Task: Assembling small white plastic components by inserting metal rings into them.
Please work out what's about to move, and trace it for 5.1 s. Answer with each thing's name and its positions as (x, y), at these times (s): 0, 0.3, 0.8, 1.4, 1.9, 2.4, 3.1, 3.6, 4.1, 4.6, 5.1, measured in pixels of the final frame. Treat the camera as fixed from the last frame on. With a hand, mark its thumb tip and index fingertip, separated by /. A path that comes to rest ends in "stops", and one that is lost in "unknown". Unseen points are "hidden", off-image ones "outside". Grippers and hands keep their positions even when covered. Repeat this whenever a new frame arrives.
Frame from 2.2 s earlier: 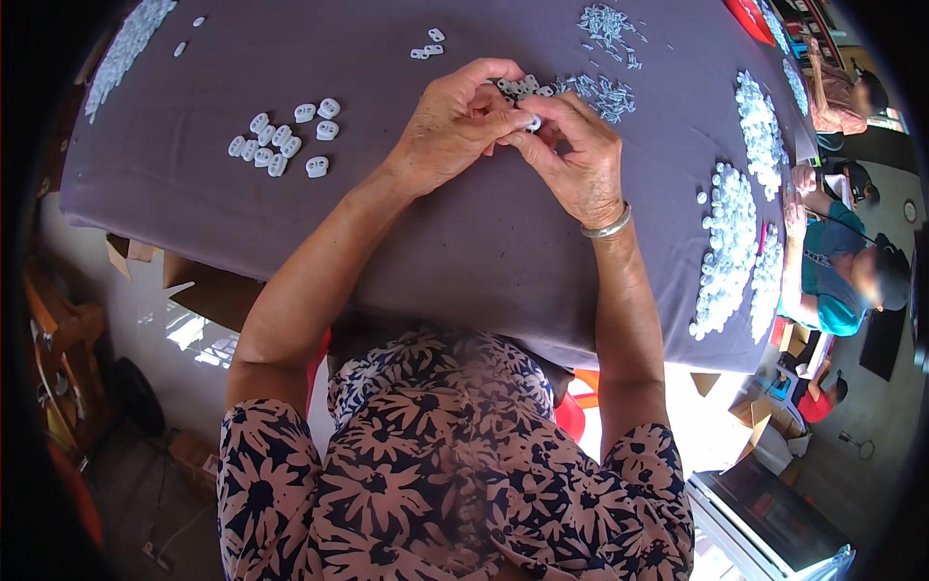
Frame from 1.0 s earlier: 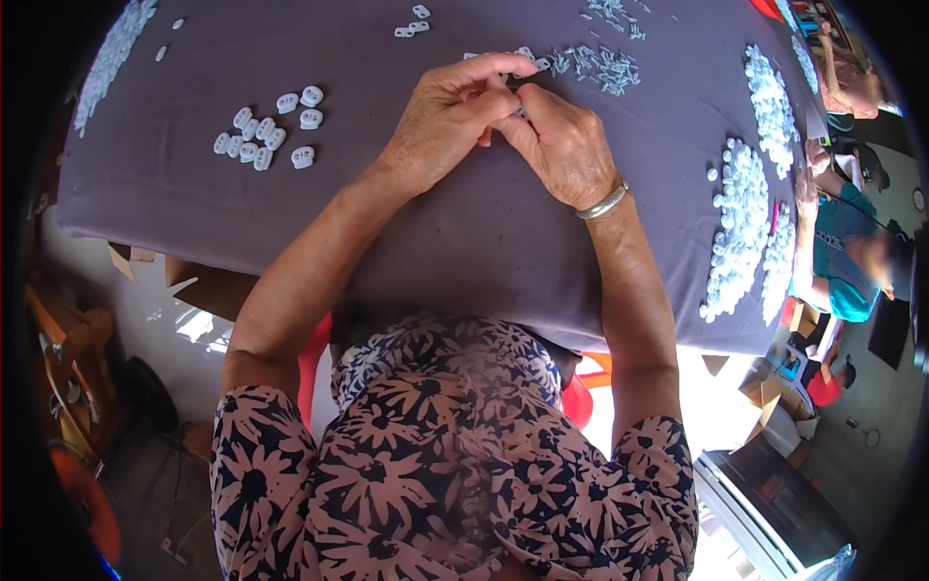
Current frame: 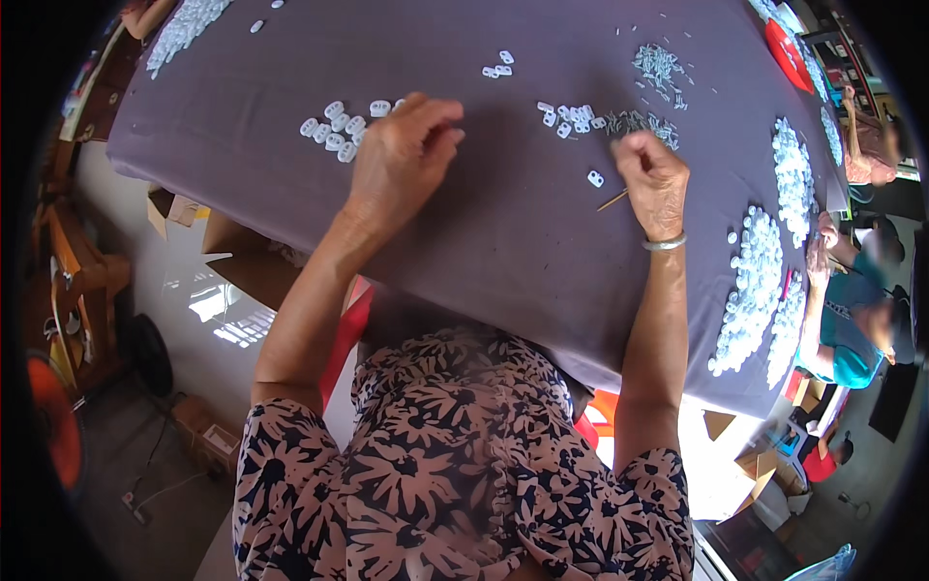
flat white two-hole plastic piece: (595, 179) (595, 179) (595, 179) (595, 179) (595, 179) (595, 179) (595, 179) (595, 179) (592, 155) (602, 140) (605, 139)
handful of white plastic caps: (734, 344) (734, 344) (734, 344) (736, 337) (716, 327) (661, 235) (681, 198) (691, 210) stops
left hand: (449, 133)/(451, 116) (467, 135)/(473, 111) (540, 90)/(548, 57) (571, 103)/(575, 81) (563, 100)/(566, 79) (580, 116)/(581, 91) (566, 96)/(575, 83) (546, 80)/(549, 59) (562, 97)/(565, 80) (584, 141)/(598, 107) (588, 141)/(597, 107)
right hand: (615, 149)/(622, 150) (604, 181)/(616, 175) (586, 165)/(600, 168) (732, 328)/(744, 330) (682, 324)/(720, 317) (627, 244)/(657, 216) (653, 173)/(661, 164) (599, 152)/(605, 147) (589, 155)/(591, 150) (602, 142)/(601, 133) (601, 145)/(598, 137)

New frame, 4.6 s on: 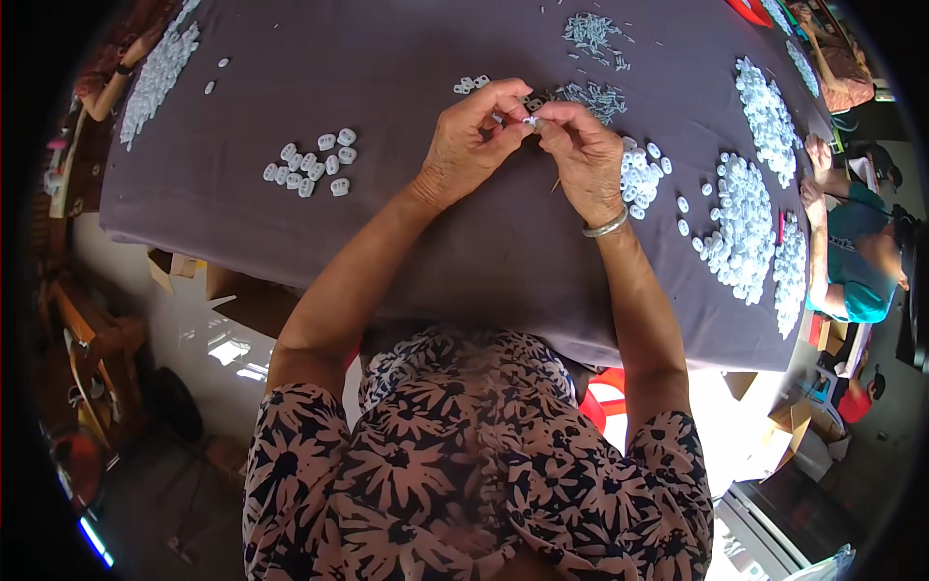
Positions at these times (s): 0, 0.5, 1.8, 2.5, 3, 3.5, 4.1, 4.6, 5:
flat white two-hole plastic piece: (530, 122) (533, 122) (533, 147) (532, 134) (509, 110) (496, 102) (528, 129) (536, 135) (533, 136)
small metal pin: hidden hidden hidden hidden hidden (558, 139) (546, 124) (539, 129) (534, 131)
left hand: (523, 126)/(528, 90) (526, 126)/(527, 90) (527, 140)/(541, 115) (524, 136)/(528, 110) (508, 112)/(508, 79) (496, 100)/(491, 67) (524, 131)/(525, 94) (531, 135)/(534, 102) (530, 137)/(533, 102)
right hand: (542, 123)/(538, 114) (541, 126)/(536, 119) (531, 153)/(540, 152) (544, 142)/(542, 143) (588, 107)/(584, 108) (568, 136)/(568, 127) (556, 120)/(551, 112) (546, 121)/(540, 118) (541, 123)/(534, 123)

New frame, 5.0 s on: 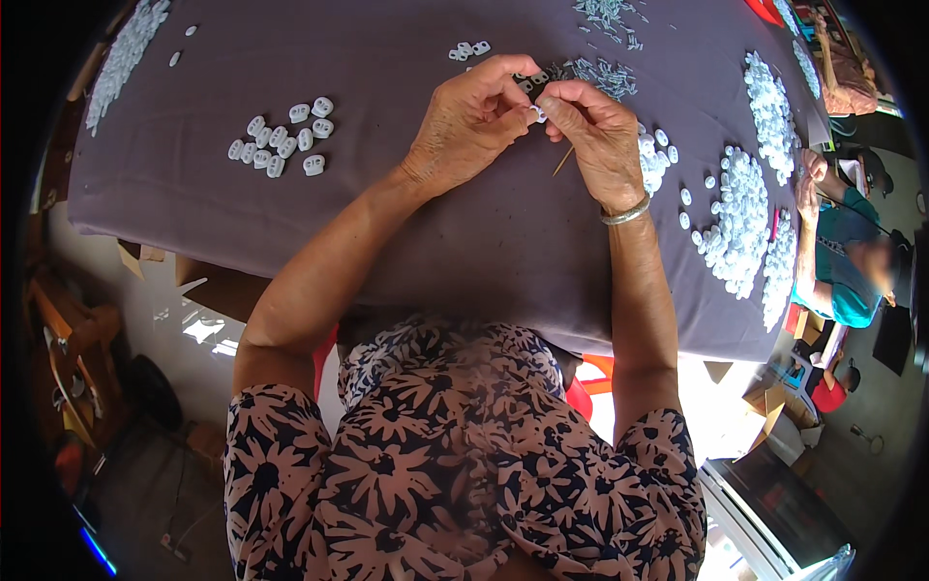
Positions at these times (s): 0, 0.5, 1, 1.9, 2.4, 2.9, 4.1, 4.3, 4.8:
flat white two-hole plastic piece: (539, 113) (529, 105) (517, 87) (504, 81) (513, 82) (530, 91) (525, 98) stops
thin wooden stick: (563, 158) (563, 158) (630, 153) (694, 152) (692, 168) stops
white oval plastic cap: hidden hidden hidden hidden hidden (565, 94) (534, 79) (528, 77) (527, 77)
left hand: (533, 113)/(539, 75) (528, 106)/(525, 73) (514, 88)/(508, 50) (504, 82)/(496, 47) (512, 82)/(506, 46) (524, 93)/(521, 57) (517, 99)/(513, 60) stops
right hand: (546, 99)/(538, 97) (537, 95)/(532, 92) (573, 172)/(573, 166) (699, 149)/(710, 149) (586, 121)/(594, 106) (567, 96)/(570, 91) unknown

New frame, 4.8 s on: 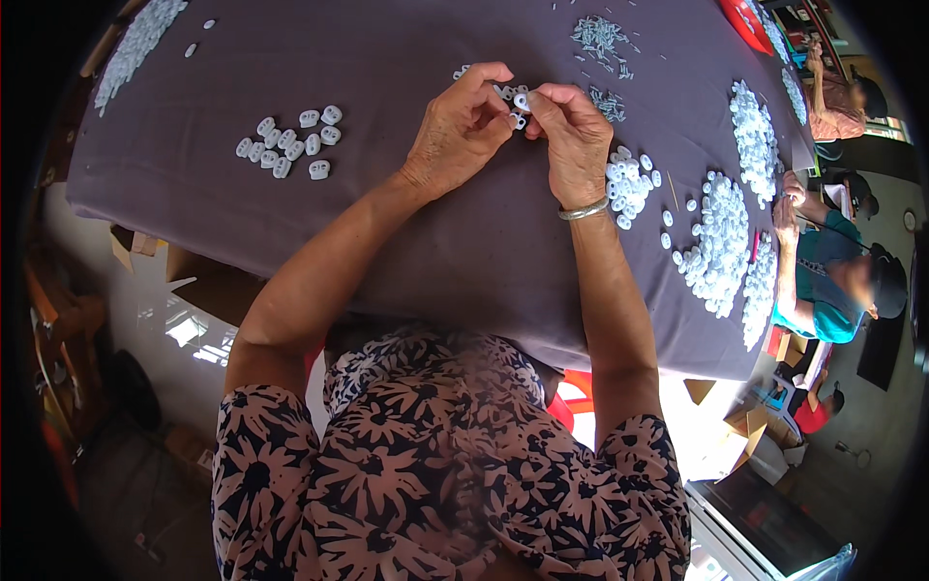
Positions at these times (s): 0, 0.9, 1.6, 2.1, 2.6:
white oval plastic cap: (523, 102) (519, 107) (518, 119) (519, 134) (515, 137)
left hand: (512, 120)/(510, 84) (506, 109)/(501, 75) (513, 114)/(512, 86) (514, 122)/(527, 98) (510, 120)/(528, 89)
right hand: (534, 98)/(532, 93) (513, 122)/(515, 97) (509, 129)/(517, 102) (493, 140)/(523, 128) (491, 145)/(519, 141)

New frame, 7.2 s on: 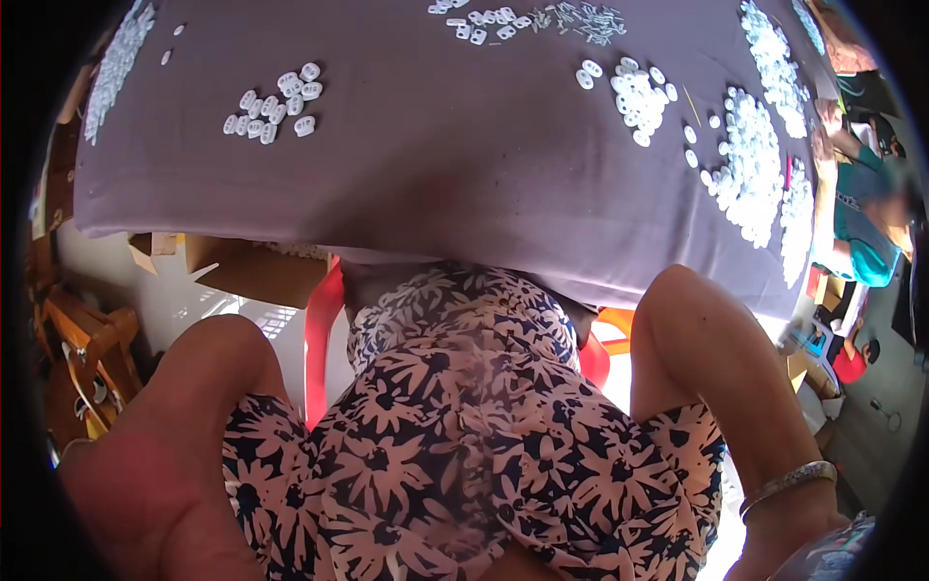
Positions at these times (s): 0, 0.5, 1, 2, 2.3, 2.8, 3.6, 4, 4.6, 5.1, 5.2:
flat white two-hole plastic piece: (478, 36) (478, 36) (478, 36) (478, 36) (478, 36) (478, 36) (478, 36) (495, 31) (496, 4) stops
left hand: (127, 528)/(110, 524) (150, 550)/(132, 548) (159, 560)/(139, 562) unknown

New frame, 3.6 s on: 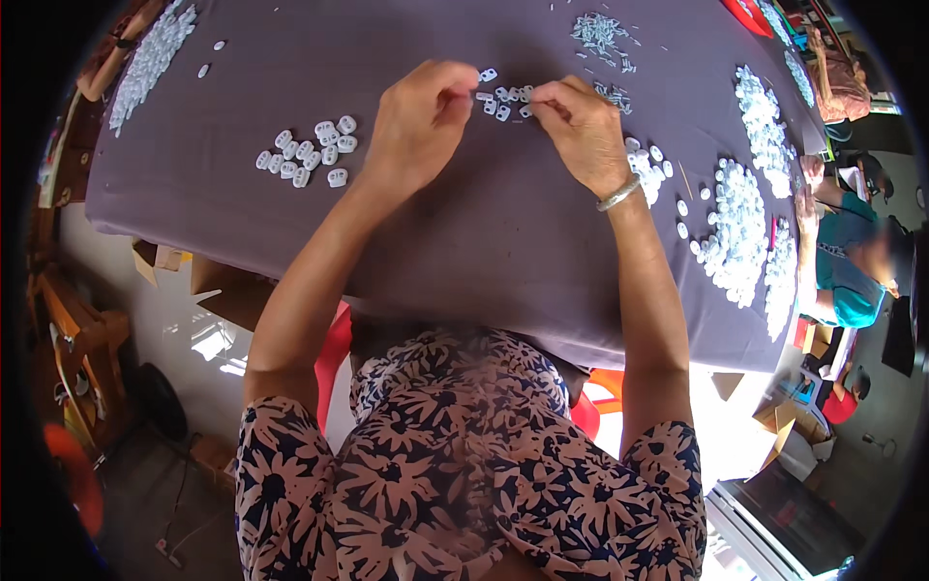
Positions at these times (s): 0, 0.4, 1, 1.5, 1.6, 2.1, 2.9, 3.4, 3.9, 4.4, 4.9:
flat white two-hole plastic piece: (502, 112) (501, 108) (508, 89) (510, 91) (511, 91) (472, 66) (490, 76) (488, 78) (489, 79) (519, 109) (523, 121)
left hand: (460, 93)/(469, 76) (464, 70)/(471, 53) (513, 94)/(510, 57) (514, 94)/(511, 66) (513, 93)/(514, 72) (472, 63)/(468, 41) (478, 74)/(468, 43) (483, 79)/(480, 52) (495, 79)/(485, 47) (519, 107)/(521, 73) (525, 118)/(531, 81)
right hand: (537, 106)/(539, 98) (507, 111)/(515, 101) (531, 90)/(525, 89) (531, 95)/(523, 92) (531, 95)/(524, 91) (581, 74)/(581, 70) (611, 154)/(612, 151) (585, 153)/(589, 148) (528, 126)/(534, 119) (548, 104)/(541, 100) (541, 105)/(535, 100)

